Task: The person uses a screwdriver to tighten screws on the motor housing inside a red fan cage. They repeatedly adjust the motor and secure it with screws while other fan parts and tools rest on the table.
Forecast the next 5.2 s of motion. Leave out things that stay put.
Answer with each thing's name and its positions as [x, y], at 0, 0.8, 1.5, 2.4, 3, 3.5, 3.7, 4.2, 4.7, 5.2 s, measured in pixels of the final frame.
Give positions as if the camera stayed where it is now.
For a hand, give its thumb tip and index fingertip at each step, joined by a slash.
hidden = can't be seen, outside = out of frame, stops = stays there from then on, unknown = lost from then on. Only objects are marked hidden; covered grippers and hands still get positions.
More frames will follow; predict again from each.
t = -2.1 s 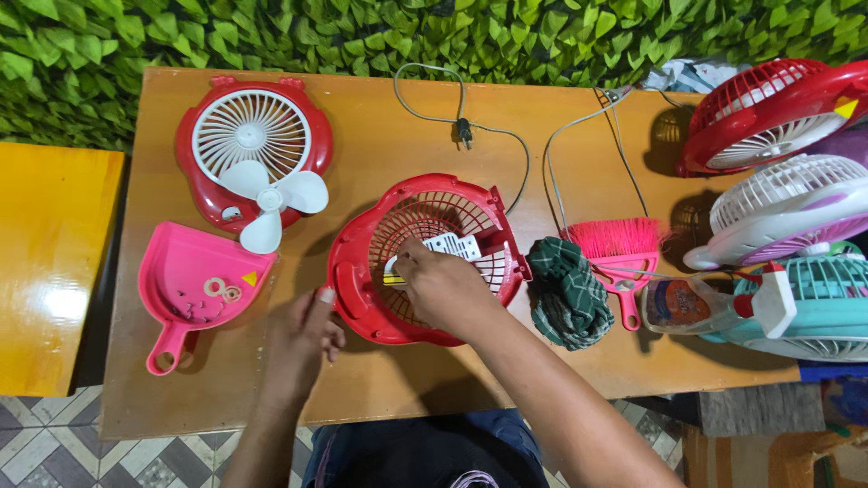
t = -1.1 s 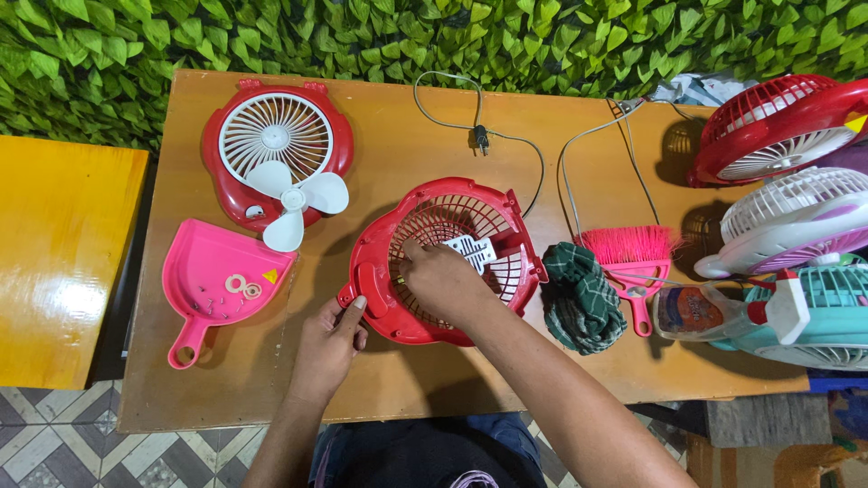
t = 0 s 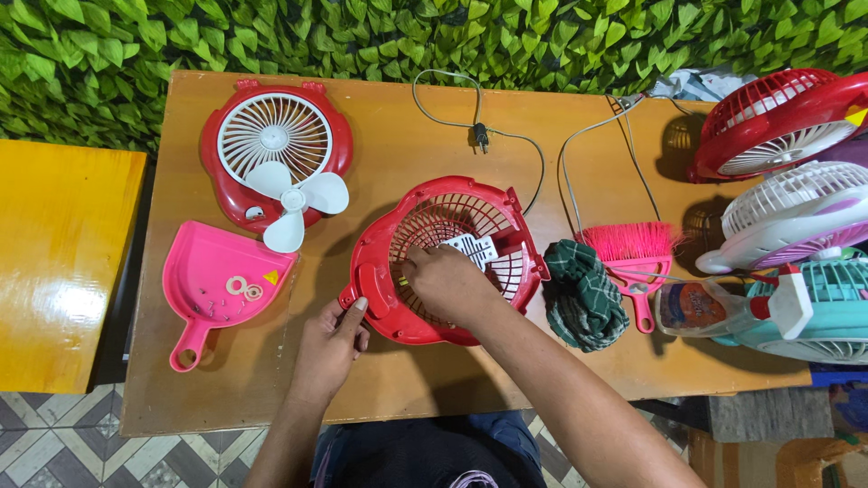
yellow and black screwdriver: hidden [416, 244] [473, 290] [450, 289] hidden hidden hidden hidden hidden hidden
right hand: [426, 286]/[416, 273] [411, 250]/[420, 241] [464, 295]/[462, 286] [443, 297]/[447, 285] [410, 281]/[421, 272] [407, 280]/[431, 272] [419, 277]/[416, 256] [411, 272]/[425, 268] [418, 281]/[435, 267] [416, 285]/[428, 276]

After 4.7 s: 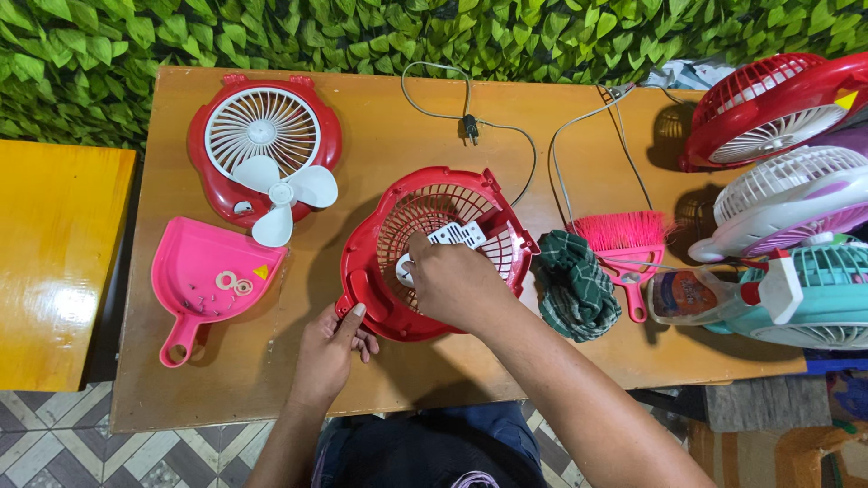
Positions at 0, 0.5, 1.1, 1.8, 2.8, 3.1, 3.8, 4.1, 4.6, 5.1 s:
yellow and black screwdriver: hidden hidden hidden hidden hidden [417, 275] [415, 276] [419, 275] [432, 273] [445, 271]
left hand: [361, 307]/[372, 313] [361, 307]/[372, 310] [360, 308]/[371, 312] [362, 307]/[373, 315] [364, 310]/[376, 317] [366, 310]/[375, 316] [364, 310]/[376, 315] [366, 307]/[376, 315] [396, 292]/[389, 241] [390, 278]/[392, 266]
right hand: [410, 275]/[427, 260] [409, 279]/[420, 269] [397, 271]/[428, 265] [401, 267]/[418, 262] [429, 286]/[425, 260] [441, 284]/[425, 260] [440, 285]/[413, 267] [426, 282]/[433, 274] [442, 287]/[432, 272] [437, 278]/[437, 266]

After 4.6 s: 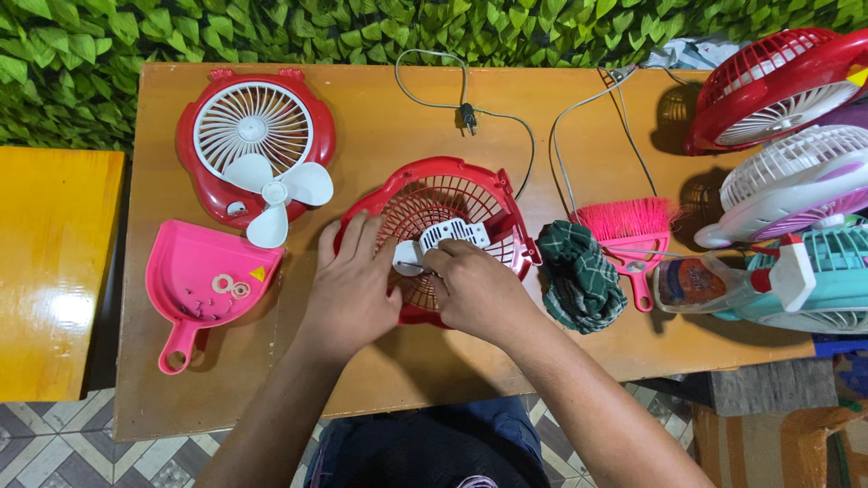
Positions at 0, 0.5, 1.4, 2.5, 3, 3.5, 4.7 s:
left hand: [394, 290]/[386, 238] [389, 276]/[390, 263] [406, 287]/[407, 279] [408, 291]/[409, 282] [410, 287]/[409, 276] [408, 272]/[405, 267] [410, 281]/[406, 277]
right hand: [442, 284]/[431, 269] [437, 274]/[436, 263] [514, 271]/[514, 273] [512, 271]/[510, 270] [510, 274]/[508, 269] [511, 273]/[509, 268] [511, 266]/[510, 265]

